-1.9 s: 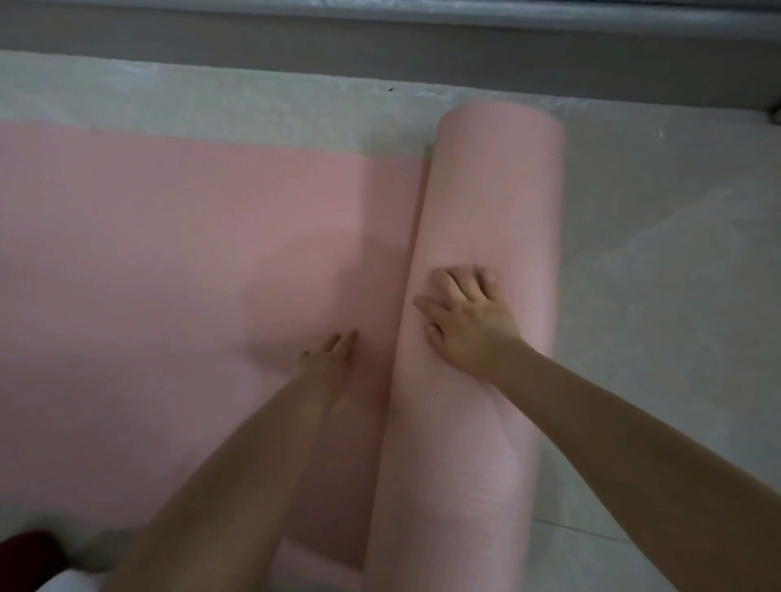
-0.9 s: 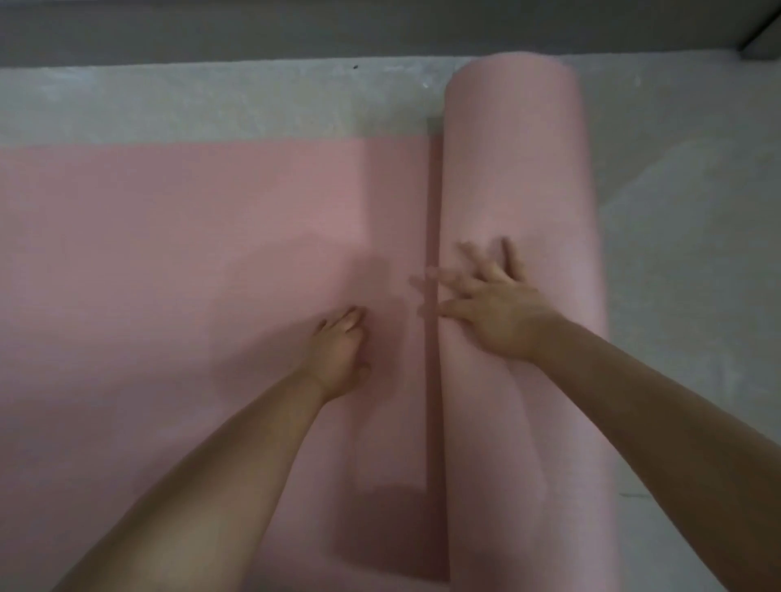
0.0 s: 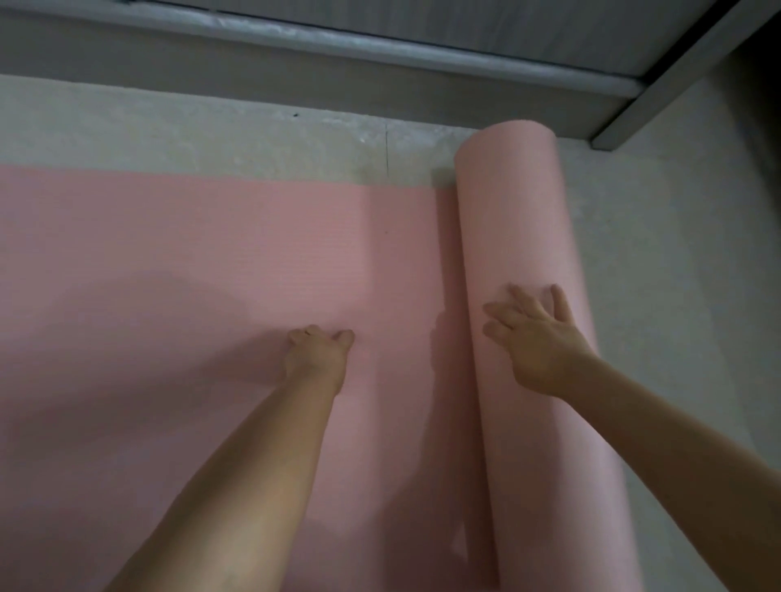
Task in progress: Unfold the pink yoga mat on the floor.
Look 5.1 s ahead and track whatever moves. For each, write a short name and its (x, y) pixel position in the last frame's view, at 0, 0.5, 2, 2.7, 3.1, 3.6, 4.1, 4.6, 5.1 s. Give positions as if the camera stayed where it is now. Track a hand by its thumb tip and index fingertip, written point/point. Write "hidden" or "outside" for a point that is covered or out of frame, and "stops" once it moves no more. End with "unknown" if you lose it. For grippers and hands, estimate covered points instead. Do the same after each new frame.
pink yoga mat: (323, 366) (370, 364) (553, 370) (624, 359) (647, 349) (655, 349) (673, 361) (649, 344) (616, 338)
left hand: (328, 358)/(343, 332) (361, 372)/(341, 337) (574, 375)/(567, 355) (678, 337)/(676, 317) (733, 311)/(702, 282) (745, 319)/(746, 291) (738, 268)/(728, 232) (762, 365)/(749, 336) (733, 370)/(734, 343)
right hand: (514, 341)/(476, 314) (524, 356)/(551, 313) (732, 406)/(724, 384) outside (780, 399)/(774, 391) (772, 399)/(770, 385) (774, 399)/(770, 384) outside/(765, 392) (742, 419)/(718, 414)

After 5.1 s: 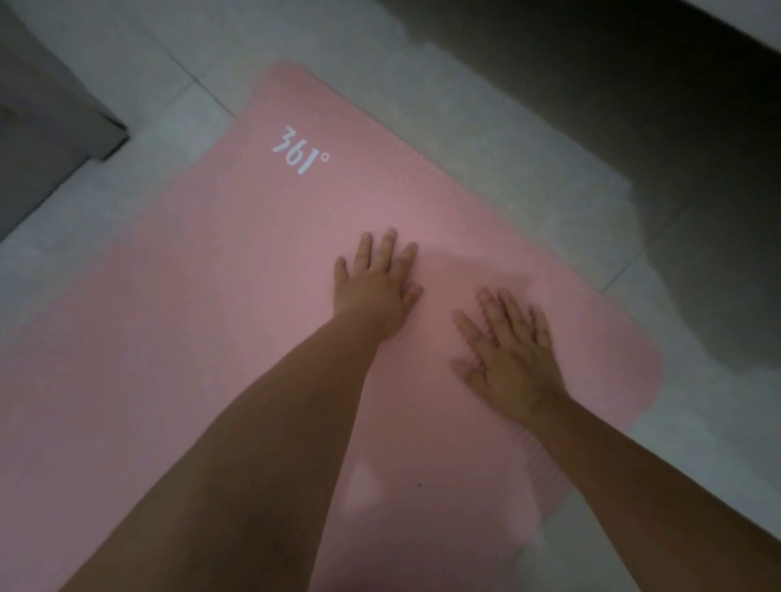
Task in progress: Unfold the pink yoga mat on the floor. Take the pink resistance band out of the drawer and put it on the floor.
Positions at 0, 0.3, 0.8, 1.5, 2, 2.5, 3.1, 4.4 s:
pink yoga mat: (281, 354) (254, 403) hidden hidden hidden hidden hidden hidden
left hand: (417, 279)/(410, 235) (290, 353)/(291, 326) outside unknown
right hand: (449, 344)/(462, 324) (453, 350)/(459, 303) outside unknown

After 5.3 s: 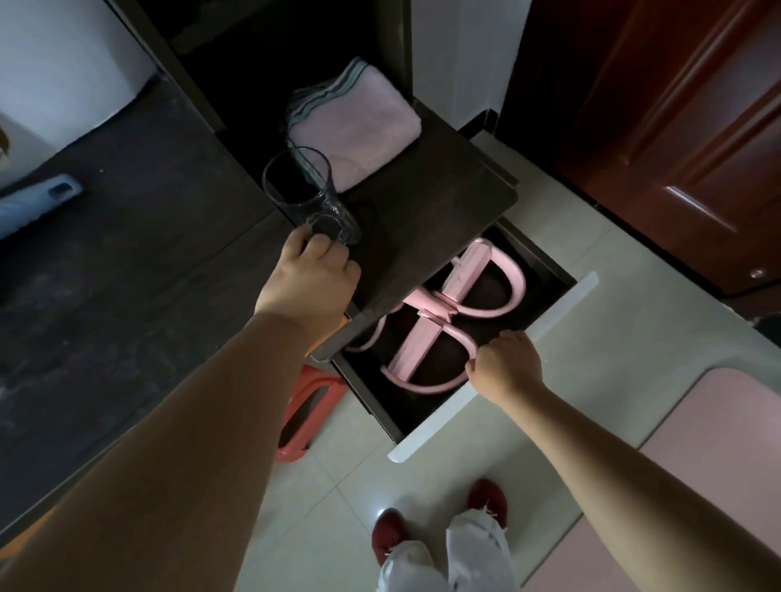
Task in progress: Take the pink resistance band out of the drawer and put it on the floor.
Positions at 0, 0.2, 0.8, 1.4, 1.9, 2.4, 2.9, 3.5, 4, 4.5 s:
white-fronted drawer: (464, 336) (486, 368) (496, 392) (496, 392) (496, 392) (496, 392) (496, 392) (496, 392) (491, 383) (482, 368)
pink pedal resistance band: (433, 311) (433, 311) (433, 311) (481, 354) (551, 285) (231, 206) (78, 270) (74, 283) stops
left hand: (309, 320)/(316, 304) (317, 293)/(322, 287) (379, 365)/(387, 344) (408, 362)/(395, 336) (442, 318)/(418, 274) (79, 313)/(42, 280) outside (209, 307)/(220, 305) (339, 233)/(330, 220) (334, 241)/(335, 245)
right hand: (471, 348)/(486, 362) (508, 416)/(527, 431) (524, 410)/(524, 391) (538, 418)/(513, 365) (596, 332)/(584, 285) (274, 265)/(211, 198) (124, 276)/(46, 236) (366, 242)/(356, 218) (580, 385)/(604, 382) (567, 380)/(565, 385)

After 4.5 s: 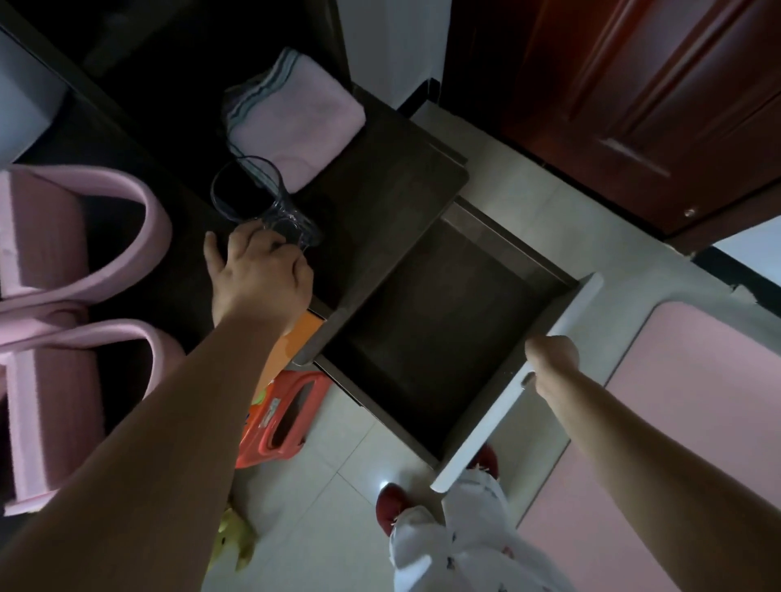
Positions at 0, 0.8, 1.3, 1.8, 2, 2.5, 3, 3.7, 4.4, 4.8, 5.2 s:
white-fronted drawer: (458, 342) (397, 298) (395, 301) (388, 312) (385, 311) (392, 302) stops
pink pedal resistance band: (67, 323) (67, 323) (67, 323) (67, 323) (67, 323) (67, 323) (27, 327) (94, 329) (628, 400) outside (737, 358)
left hand: (296, 251)/(298, 253) (262, 243)/(215, 210) (263, 236)/(219, 214) (263, 237)/(217, 215) (261, 235)/(215, 204) (247, 239)/(223, 212) outside outside (432, 394)/(432, 425) (687, 315)/(662, 310) (692, 230)/(669, 220)
right hand: (533, 345)/(533, 349) (373, 248)/(391, 273) (371, 236)/(395, 263) (373, 238)/(395, 261) (373, 240)/(392, 260) (412, 257)/(420, 264) (39, 343)/(78, 312) (78, 383)/(98, 284) outside outside (765, 437)/(780, 420)

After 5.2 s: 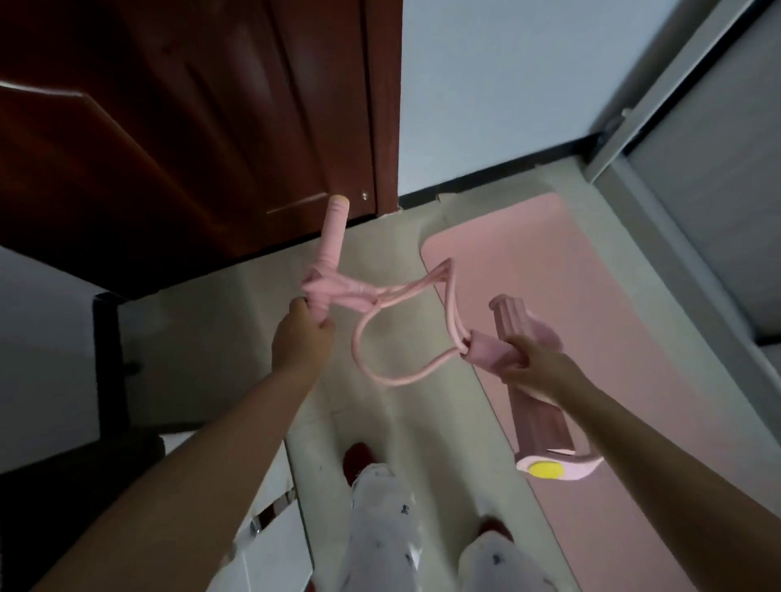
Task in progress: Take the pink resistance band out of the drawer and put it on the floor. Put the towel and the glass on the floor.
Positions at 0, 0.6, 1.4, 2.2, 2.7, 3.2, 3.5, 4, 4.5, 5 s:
pink pedal resistance band: (445, 330) (437, 351) (416, 356) (418, 369) (417, 364) (415, 361) (415, 369) stops
left hand: (324, 310)/(309, 311) (369, 320)/(362, 315) (387, 303)/(383, 294) (408, 302)/(394, 298) (407, 300)/(390, 298) (403, 310)/(396, 310) (384, 310)/(382, 302) (263, 294)/(259, 290) outside outside
right hand: (502, 370)/(500, 336) (437, 381)/(448, 370) (416, 389)/(422, 382) (437, 411)/(445, 401) (432, 409)/(444, 402) (433, 384)/(442, 387) (421, 352)/(421, 355) (328, 295)/(323, 288) (75, 455)/(85, 442) outside

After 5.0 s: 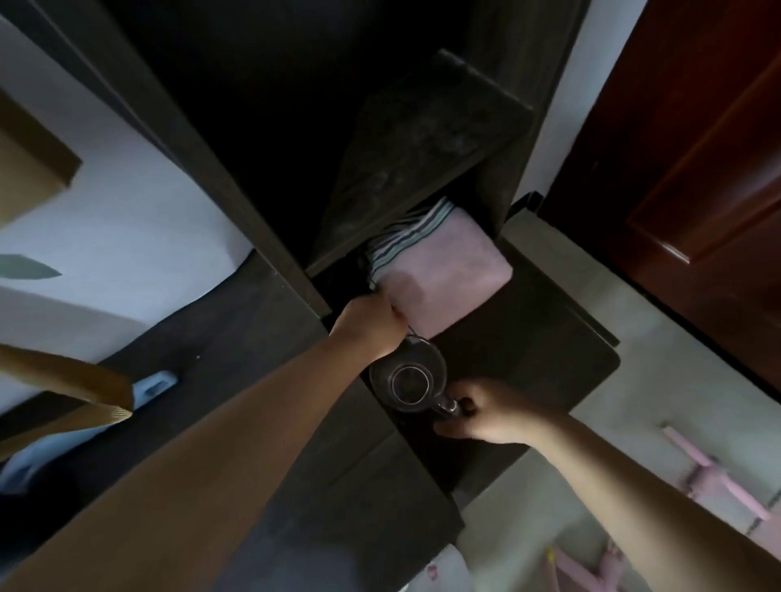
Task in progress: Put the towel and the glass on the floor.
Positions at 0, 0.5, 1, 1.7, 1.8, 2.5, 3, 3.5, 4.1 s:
pink towel with striped edge: (439, 269) (437, 267) (513, 299) hidden hidden hidden outside outside outside
clear glass mug: (410, 378) (502, 390) (700, 461) hidden hidden hidden outside outside outside
left hand: (397, 307)/(382, 312) (427, 291)/(408, 305) (530, 315)/(499, 309) unknown
right hand: (429, 423)/(439, 415) (502, 438)/(512, 432) (665, 491)/(670, 513) unknown

